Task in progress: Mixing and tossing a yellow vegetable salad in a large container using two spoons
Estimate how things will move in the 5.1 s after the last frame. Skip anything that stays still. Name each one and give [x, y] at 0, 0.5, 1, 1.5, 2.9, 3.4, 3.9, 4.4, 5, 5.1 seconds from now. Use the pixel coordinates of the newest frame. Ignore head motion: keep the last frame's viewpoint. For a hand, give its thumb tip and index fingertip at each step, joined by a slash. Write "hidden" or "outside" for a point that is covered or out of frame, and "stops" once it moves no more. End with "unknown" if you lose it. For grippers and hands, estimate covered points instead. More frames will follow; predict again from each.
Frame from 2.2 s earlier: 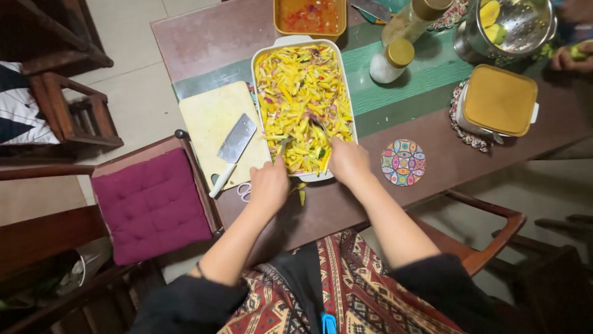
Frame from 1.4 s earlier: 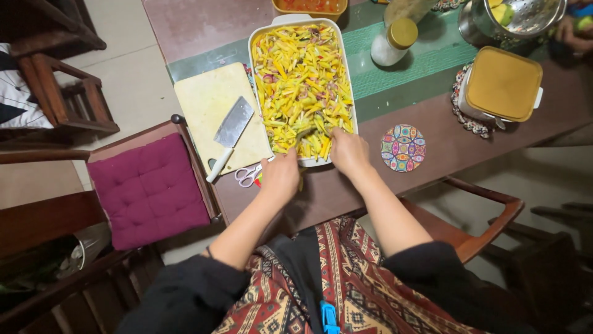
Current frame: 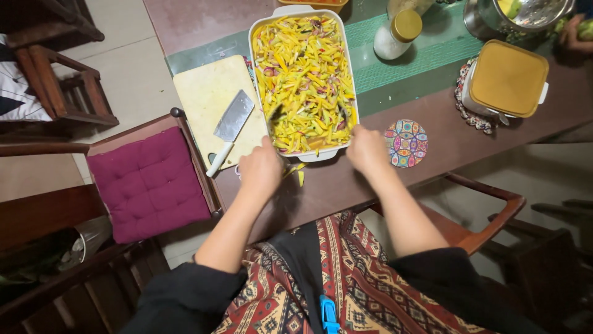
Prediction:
metal spoon: [272, 122] [281, 133] [292, 110] [290, 117] hidden [267, 82] [284, 99] [284, 85] [288, 90] [285, 84]
metal spoon: [346, 117] [339, 129] [339, 115] [320, 105] hidden [337, 84] [322, 85] [326, 82] [338, 84] [345, 91]
left hand: [273, 156]/[267, 145] [277, 139]/[279, 136] [283, 138]/[285, 130] [285, 149]/[283, 132] [267, 72]/[260, 70] [263, 92]/[265, 90] [286, 133]/[284, 118] [278, 129]/[278, 111] [282, 127]/[281, 111] [279, 119]/[279, 106]
right hand: [355, 140]/[353, 136] [345, 135]/[342, 130] [350, 133]/[346, 126] [334, 139]/[332, 133] [347, 66]/[345, 65] [347, 96]/[343, 89] [338, 122]/[334, 114] [340, 115]/[337, 106] [358, 110]/[353, 104] [363, 109]/[359, 108]

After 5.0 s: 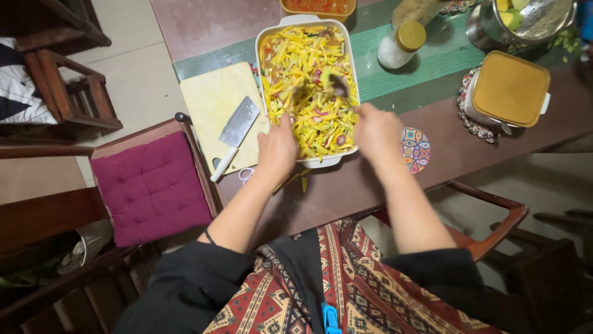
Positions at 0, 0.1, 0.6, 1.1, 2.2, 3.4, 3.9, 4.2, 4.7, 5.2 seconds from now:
metal spoon: [294, 98] [291, 92] [285, 70] [273, 80] [274, 88] [284, 137] [298, 142] [313, 152] [275, 137] [286, 148]
metal spoon: [343, 93] [350, 99] [346, 63] [338, 68] [336, 88] [345, 131] [354, 131] [341, 137] [363, 134] [340, 143]
left hand: [288, 135]/[286, 118] [285, 126]/[284, 114] [288, 116]/[281, 99] [273, 109]/[270, 100] [271, 132]/[268, 116] [275, 173]/[275, 154] [290, 178]/[290, 159] [307, 176]/[307, 159] [275, 171]/[270, 165] [286, 154]/[288, 153]
right hand: [363, 119]/[358, 113] [368, 117]/[364, 116] [365, 81]/[363, 78] [353, 87]/[352, 84] [357, 112]/[353, 109] [369, 151]/[363, 149] [380, 150]/[377, 148] [350, 154]/[348, 150] [378, 150]/[376, 148] [343, 149]/[343, 143]

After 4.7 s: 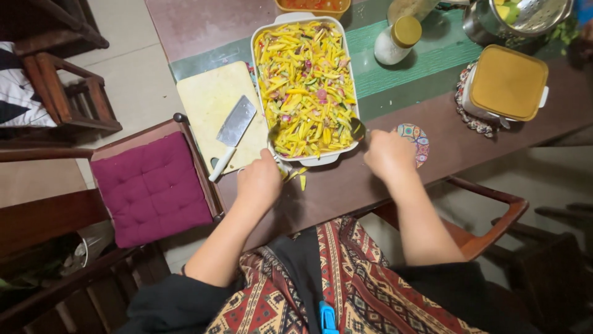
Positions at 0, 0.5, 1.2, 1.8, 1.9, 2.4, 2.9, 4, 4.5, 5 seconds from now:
metal spoon: [271, 137] [283, 148] [286, 128] [290, 115] [285, 106] [266, 78] [276, 94] [287, 84] [255, 52] [271, 39]
metal spoon: [359, 132] [337, 142] [342, 112] [324, 119] [331, 105] [337, 96] [336, 92] [329, 62] [333, 47] [308, 28]
left hand: [272, 171]/[267, 165] [283, 154]/[285, 153] [283, 149]/[283, 141] [281, 144]/[279, 135] [278, 144]/[275, 133] [277, 96]/[266, 92] [278, 112]/[279, 106] [287, 111]/[284, 103] [256, 84]/[253, 72] [267, 63]/[268, 58]
right hand: [374, 148]/[373, 146] [340, 148]/[341, 142] [350, 132]/[348, 126] [343, 143]/[342, 140] [356, 131]/[350, 126] [344, 102]/[341, 98] [348, 109]/[344, 102] [351, 84]/[348, 81] [358, 73]/[351, 64] [330, 44]/[313, 43]

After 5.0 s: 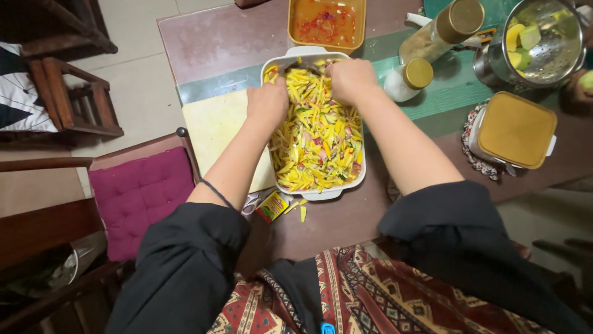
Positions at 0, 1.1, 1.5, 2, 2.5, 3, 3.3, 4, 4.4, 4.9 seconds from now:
metal spoon: [284, 71] [302, 136] [284, 147] [302, 152] [296, 175] [298, 181] [288, 161] [279, 139] [283, 117] [288, 85]
metal spoon: [322, 66] [333, 134] [350, 155] [342, 157] [341, 164] [331, 180] [343, 167] [328, 118] [338, 105] [337, 84]
left hand: [277, 95]/[279, 89] [292, 166]/[294, 148] [272, 182]/[273, 160] [294, 186]/[294, 168] [291, 201]/[291, 187] [290, 210]/[290, 194] [279, 200]/[280, 180] [275, 168]/[272, 159] [279, 141]/[274, 135] [282, 115]/[279, 108]
right hand: [343, 84]/[326, 80] [345, 162]/[342, 153] [374, 176]/[369, 175] [366, 181]/[360, 175] [357, 182]/[353, 176] [345, 205]/[341, 197] [365, 192]/[358, 187] [338, 134]/[336, 145] [353, 120]/[357, 119] [352, 101]/[356, 97]

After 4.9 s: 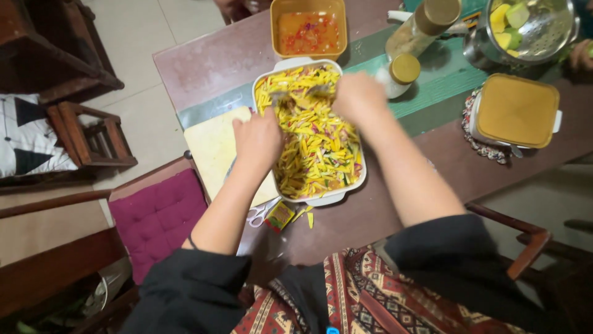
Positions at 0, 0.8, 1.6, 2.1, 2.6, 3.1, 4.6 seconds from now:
metal spoon: [275, 99] [286, 113] [297, 146] [289, 166] [272, 150] [286, 125] [273, 193]
metal spoon: [322, 91] [325, 101] [333, 136] [344, 161] [341, 157] [337, 165] [297, 154]
left hand: [273, 128]/[270, 122] [285, 140]/[282, 129] [293, 174]/[289, 167] [287, 195]/[281, 183] [269, 182]/[266, 168] [282, 161]/[281, 143] [271, 224]/[268, 209]
right hand: [339, 105]/[343, 101] [333, 127]/[335, 119] [347, 156]/[347, 151] [361, 176]/[358, 171] [360, 174]/[357, 171] [357, 180]/[355, 178] [321, 161]/[322, 155]

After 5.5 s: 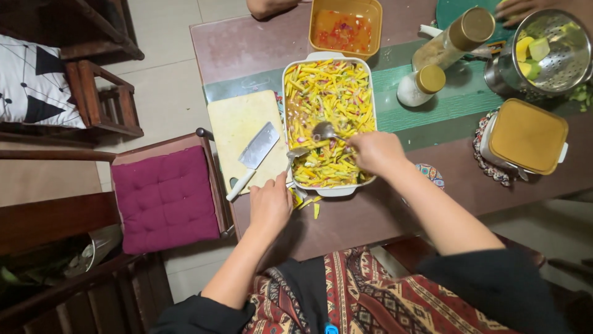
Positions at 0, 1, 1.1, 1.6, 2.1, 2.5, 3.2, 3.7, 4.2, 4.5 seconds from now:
metal spoon: [293, 158] [299, 145] [299, 145] [305, 141] [312, 134] [310, 116] [315, 163] [308, 165] [310, 169] [309, 174]
metal spoon: [331, 134] [349, 147] [356, 139] [360, 135] [365, 141] [358, 133] [368, 169] [376, 180] [364, 165] [336, 153]
left hand: [286, 189]/[284, 175] [293, 177]/[291, 163] [292, 177]/[291, 163] [298, 175]/[295, 160] [305, 167]/[303, 150] [306, 145]/[304, 134] [308, 192]/[307, 176] [302, 199]/[299, 180] [300, 202]/[300, 183] [303, 200]/[301, 188]
right hand: [357, 152]/[351, 147] [368, 160]/[362, 157] [377, 152]/[375, 150] [377, 152]/[374, 150] [383, 159]/[380, 156] [373, 152]/[369, 147] [388, 183]/[383, 183] [396, 196]/[392, 195] [384, 185]/[379, 180] [354, 172]/[348, 168]

